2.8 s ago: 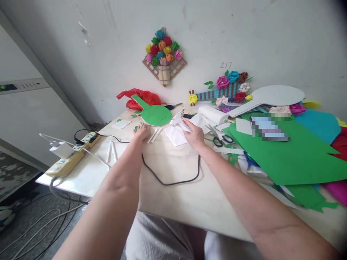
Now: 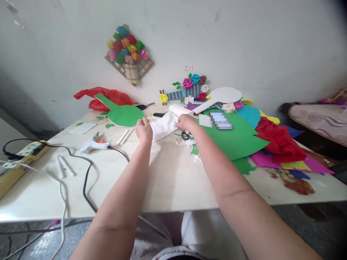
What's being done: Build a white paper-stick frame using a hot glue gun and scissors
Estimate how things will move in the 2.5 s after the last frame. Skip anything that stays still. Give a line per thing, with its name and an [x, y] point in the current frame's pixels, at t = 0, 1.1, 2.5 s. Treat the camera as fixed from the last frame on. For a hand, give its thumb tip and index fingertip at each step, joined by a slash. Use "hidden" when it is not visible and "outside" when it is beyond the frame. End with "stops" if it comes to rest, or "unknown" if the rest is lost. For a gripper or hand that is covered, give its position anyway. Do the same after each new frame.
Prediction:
left hand: [144, 118]/[148, 121] [182, 143]/[181, 139] [177, 138]/[178, 136]
right hand: [174, 126]/[177, 126] [185, 132]/[183, 125] [184, 137]/[185, 136]

